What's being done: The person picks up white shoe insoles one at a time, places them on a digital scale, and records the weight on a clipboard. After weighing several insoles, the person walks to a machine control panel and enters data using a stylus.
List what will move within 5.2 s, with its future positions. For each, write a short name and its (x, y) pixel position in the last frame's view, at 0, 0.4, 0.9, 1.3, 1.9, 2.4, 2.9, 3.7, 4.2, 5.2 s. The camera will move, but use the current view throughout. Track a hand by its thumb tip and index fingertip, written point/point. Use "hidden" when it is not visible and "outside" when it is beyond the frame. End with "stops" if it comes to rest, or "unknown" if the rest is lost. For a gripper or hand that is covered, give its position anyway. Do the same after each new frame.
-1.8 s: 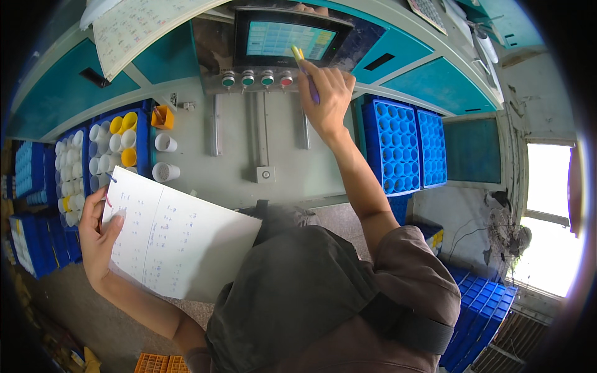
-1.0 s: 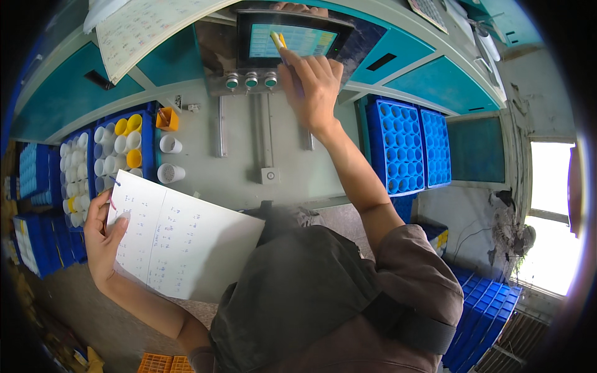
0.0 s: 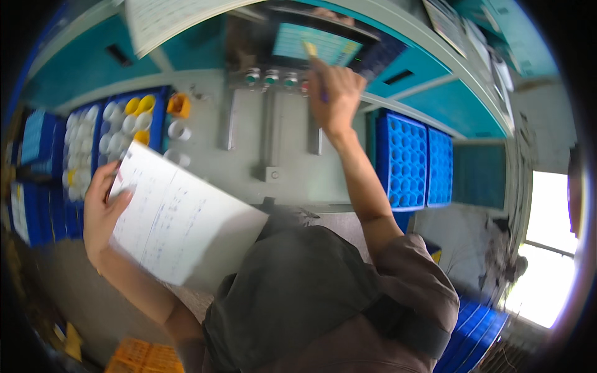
purple and yellow stylus pen: (316, 72) (335, 78) (346, 84) (348, 73) (317, 78) (350, 71) (321, 87) (349, 74) (333, 76) (357, 85)
right hand: (310, 75)/(314, 61) (327, 79)/(329, 65) (343, 84)/(344, 72) (346, 76)/(346, 65) (315, 79)/(314, 67) (346, 73)/(348, 63) (320, 88)/(320, 78) (343, 77)/(347, 66) (332, 81)/(332, 68) (355, 87)/(356, 77)

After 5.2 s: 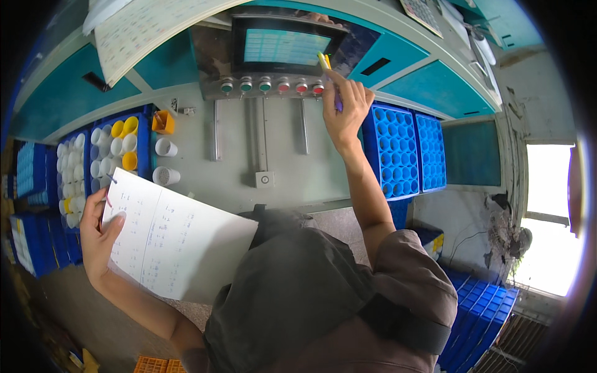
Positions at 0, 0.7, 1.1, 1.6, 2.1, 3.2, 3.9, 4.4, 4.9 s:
purple and yellow stylus pen: (331, 81) (316, 87) (327, 79) (324, 87) (307, 86) (317, 78) (310, 83) (301, 74) (297, 85)
right hand: (329, 83)/(329, 72) (313, 88)/(312, 79) (323, 80)/(323, 70) (321, 86)/(321, 76) (304, 88)/(303, 77) (316, 80)/(313, 68) (307, 86)/(303, 73) (300, 77)/(298, 65) (295, 87)/(294, 77)

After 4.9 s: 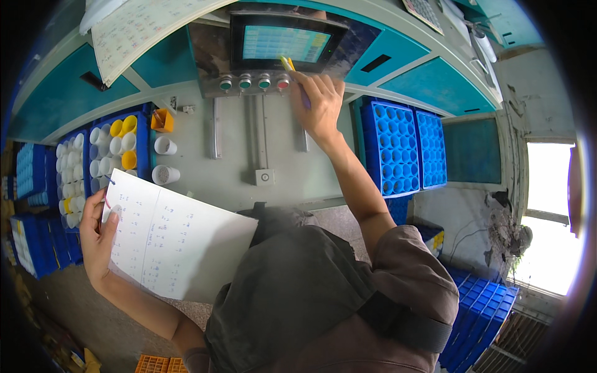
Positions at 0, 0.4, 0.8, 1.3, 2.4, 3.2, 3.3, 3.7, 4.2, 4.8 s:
purple and yellow stylus pen: (297, 82) (310, 75) (293, 72) (307, 86) (297, 82) (328, 75) (328, 75) (315, 69) (317, 67) (297, 61)
left hand: (115, 211)/(109, 191) (110, 207)/(108, 190) (110, 207)/(108, 190) (104, 205)/(107, 192) (95, 202)/(104, 192) stops
right hand: (295, 84)/(294, 74) (308, 76)/(306, 66) (291, 74)/(288, 63) (304, 85)/(303, 77) (293, 83)/(293, 73) (324, 76)/(326, 67) (324, 76)/(326, 68) (309, 73)/(312, 61) (312, 69)/(315, 58) (294, 64)/(293, 51)

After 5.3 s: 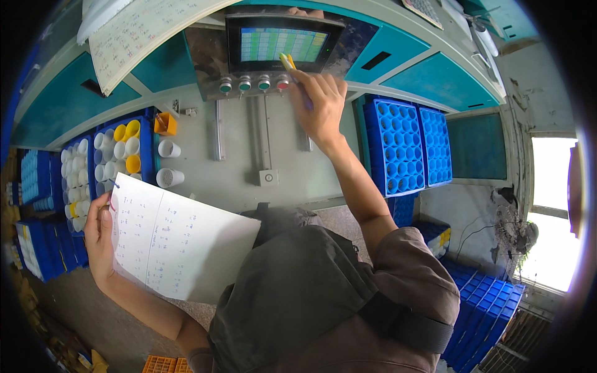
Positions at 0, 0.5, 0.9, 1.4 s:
purple and yellow stylus pen: (298, 81) (310, 84) (252, 189) (253, 203)
left hand: (102, 206)/(109, 197) (103, 207)/(109, 197) (112, 196)/(119, 191) (127, 211)/(115, 201)
right hand: (292, 85)/(293, 72) (302, 89)/(306, 77) (240, 198)/(234, 182) (244, 213)/(240, 206)

